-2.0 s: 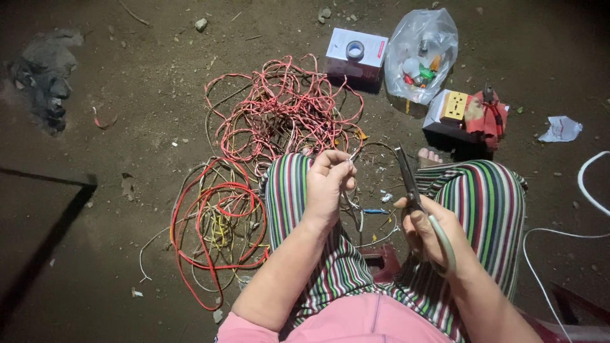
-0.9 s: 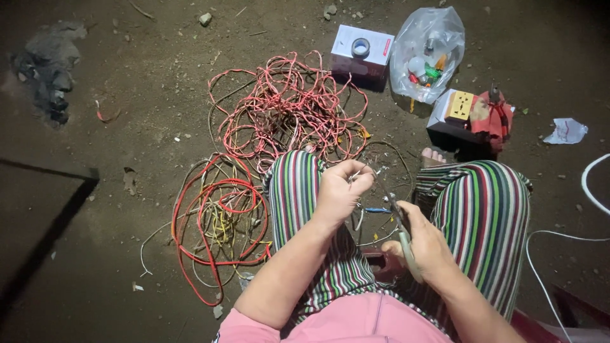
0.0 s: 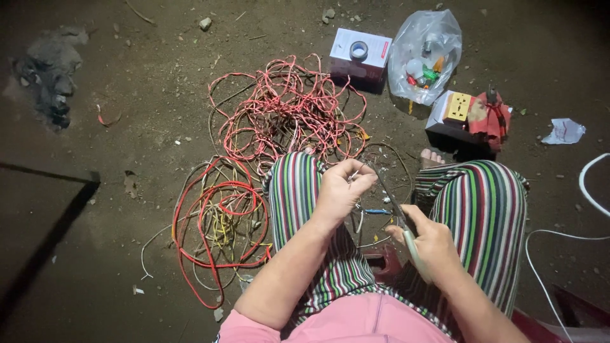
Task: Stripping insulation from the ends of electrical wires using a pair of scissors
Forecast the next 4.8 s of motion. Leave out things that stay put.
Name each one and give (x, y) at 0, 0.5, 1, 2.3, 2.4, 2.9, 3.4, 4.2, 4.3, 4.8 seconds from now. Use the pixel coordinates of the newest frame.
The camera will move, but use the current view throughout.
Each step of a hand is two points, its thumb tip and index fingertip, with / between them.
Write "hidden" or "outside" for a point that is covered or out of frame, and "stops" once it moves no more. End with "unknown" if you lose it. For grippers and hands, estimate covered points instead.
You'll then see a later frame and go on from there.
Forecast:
large scissors with grey handles: (402, 222) (408, 211) (434, 183) (402, 163) (403, 163) (401, 163) (418, 159) (436, 165) (434, 166) (402, 182)
thin white wire: (372, 172) (365, 162) (373, 170) (376, 176) (376, 176) (375, 174) (378, 176) (403, 179) (405, 180) (387, 190)
left hand: (371, 179)/(371, 177) (364, 171)/(362, 160) (370, 174)/(374, 168) (377, 172)/(378, 170) (376, 171)/(376, 168) (372, 167)/(372, 166) (378, 170)/(365, 170) (409, 183)/(386, 188) (408, 188)/(388, 195) (387, 200)/(380, 195)
right hand: (388, 233)/(396, 212) (413, 264)/(402, 194) (407, 182)/(430, 151) (382, 179)/(395, 150) (381, 179)/(395, 150) (382, 182)/(393, 151) (396, 173)/(410, 144) (406, 184)/(430, 135) (406, 186)/(429, 139) (387, 194)/(400, 137)

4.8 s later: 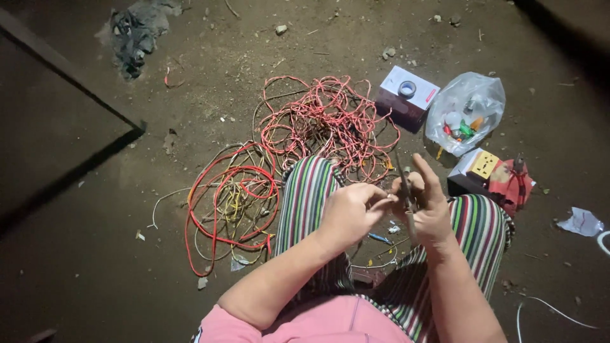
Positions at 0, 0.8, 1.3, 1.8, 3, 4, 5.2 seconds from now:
large scissors with grey handles: (408, 195) (409, 213) (408, 211) (412, 230) (413, 225) (443, 196) (445, 174)
thin white wire: (392, 197) (364, 183) (359, 184) (362, 189) (364, 190) (371, 186) (375, 184)
left hand: (389, 205)/(384, 200) (357, 188)/(365, 181) (357, 189)/(361, 189) (358, 194)/(361, 194) (360, 195)/(363, 194) (368, 192)/(371, 188) (373, 184)/(374, 186)
right hand: (390, 203)/(418, 155) (407, 231)/(416, 189) (415, 225)/(412, 190) (405, 248)/(404, 218) (414, 242)/(413, 203) (410, 212)/(424, 184) (413, 184)/(437, 158)

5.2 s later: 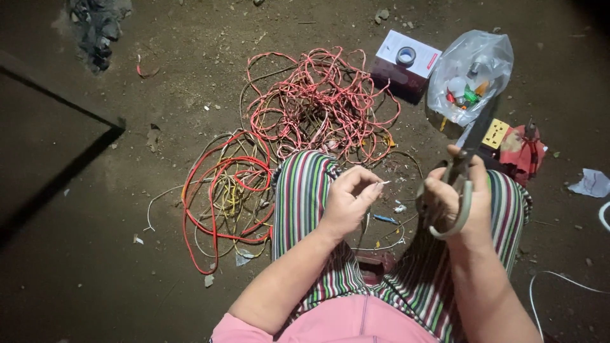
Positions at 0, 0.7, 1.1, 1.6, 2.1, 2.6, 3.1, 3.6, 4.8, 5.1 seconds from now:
large scissors with grey handles: (459, 167) (424, 177) (435, 173) (416, 181) (417, 171) (409, 175) (434, 207) (434, 218) (428, 221) (428, 216)
thin white wire: (382, 184) (391, 189) (385, 182) (389, 184) (386, 180) (388, 182) (375, 177) (376, 178) (378, 182) (374, 174)
left hand: (380, 185)/(381, 186) (388, 190)/(389, 189) (382, 185)/(380, 186) (385, 187)/(382, 187) (381, 182)/(379, 181) (384, 178)/(388, 177) (371, 175)/(376, 173) (371, 181)/(367, 176) (372, 182)/(368, 178) (371, 183)/(366, 186)
right hand: (424, 181)/(449, 149) (400, 190)/(420, 158) (410, 185)/(440, 154) (394, 190)/(418, 157) (398, 184)/(415, 159) (388, 189)/(407, 159) (413, 237)/(434, 181) (429, 236)/(436, 197) (425, 244)/(427, 208) (423, 240)/(429, 205)

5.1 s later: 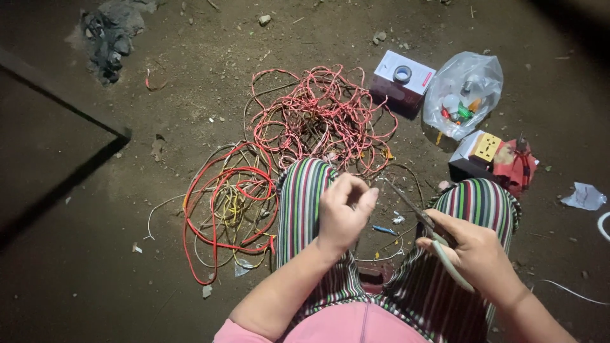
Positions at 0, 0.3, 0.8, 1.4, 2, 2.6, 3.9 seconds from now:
large scissors with grey handles: (427, 224) (425, 227) (425, 239) (418, 261) (406, 277) (446, 275) (407, 184)
thin white wire: (376, 181) (380, 186) (377, 191) (383, 206) (392, 219) (380, 199) (383, 201)
left hand: (372, 190)/(367, 193) (378, 194)/(380, 188) (374, 196)/(374, 199) (375, 212)/(377, 206) (378, 222)/(383, 216) (370, 191)/(374, 193) (375, 200)/(374, 198)
right hand: (422, 247)/(429, 214) (420, 250)/(426, 217) (426, 261)/(415, 233) (439, 266)/(404, 275) (435, 278)/(400, 289) (479, 309)/(423, 252) (383, 207)/(385, 178)

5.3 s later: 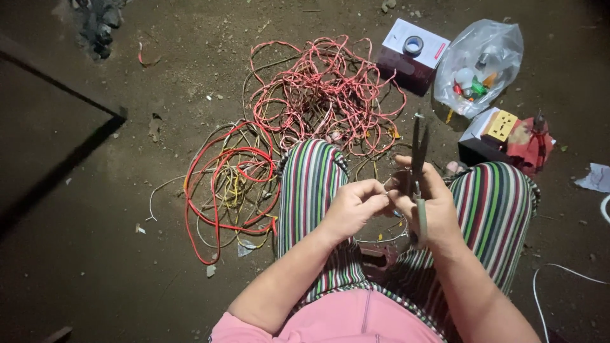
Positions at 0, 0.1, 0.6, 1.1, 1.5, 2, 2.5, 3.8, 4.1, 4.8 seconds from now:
large scissors with grey handles: (417, 183) (419, 185) (437, 181) (457, 205) (474, 203) (479, 203) (478, 208) (474, 212) (473, 225) (463, 245)
thin white wire: (387, 191) (388, 188) (395, 190) (395, 178) (409, 184) (411, 187) (412, 186) (406, 185) stops
left hand: (389, 199)/(389, 204) (386, 198)/(390, 200) (386, 197)/(388, 199) (388, 188)/(391, 185) (402, 189)/(401, 189) (406, 193)/(406, 190) (405, 195)/(406, 192) (401, 194)/(402, 193) (401, 194)/(401, 193) (401, 198)/(404, 197)
right hand: (393, 195)/(400, 159) (394, 192)/(405, 160) (408, 192)/(422, 166) (443, 227)/(450, 181) (484, 217)/(477, 178) (493, 216)/(484, 179) (484, 238)/(483, 195) (473, 238)/(484, 192) (469, 252)/(471, 213) (455, 255)/(436, 249)

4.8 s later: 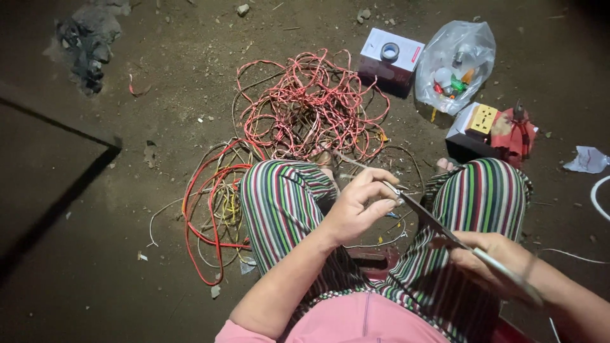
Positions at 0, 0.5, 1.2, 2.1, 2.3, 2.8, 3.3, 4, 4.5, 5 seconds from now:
large scissors with grey handles: (459, 244) (450, 227) (448, 224) (435, 238) (446, 233) (428, 179) (380, 157) (395, 145) (407, 139) (396, 145)
thin white wire: (394, 189) (392, 189) (390, 188) (384, 187) (376, 179) (354, 152) (362, 154) (366, 158) (373, 159) (363, 157)
left hand: (391, 205)/(394, 203) (388, 199)/(388, 197) (386, 199)/(387, 195) (388, 209)/(389, 211) (371, 189)/(373, 188) (347, 146)/(349, 146) (359, 149)/(364, 154) (358, 158)/(362, 163) (371, 164)/(372, 153) (359, 152)/(361, 164)
right hand: (452, 255)/(433, 250) (442, 257)/(448, 210) (441, 247)/(454, 215) (441, 250)/(412, 258) (443, 238)/(407, 217) (408, 194)/(410, 171) (371, 168)/(378, 134) (374, 168)/(378, 135) (375, 160)/(381, 125) (369, 165)/(376, 132)

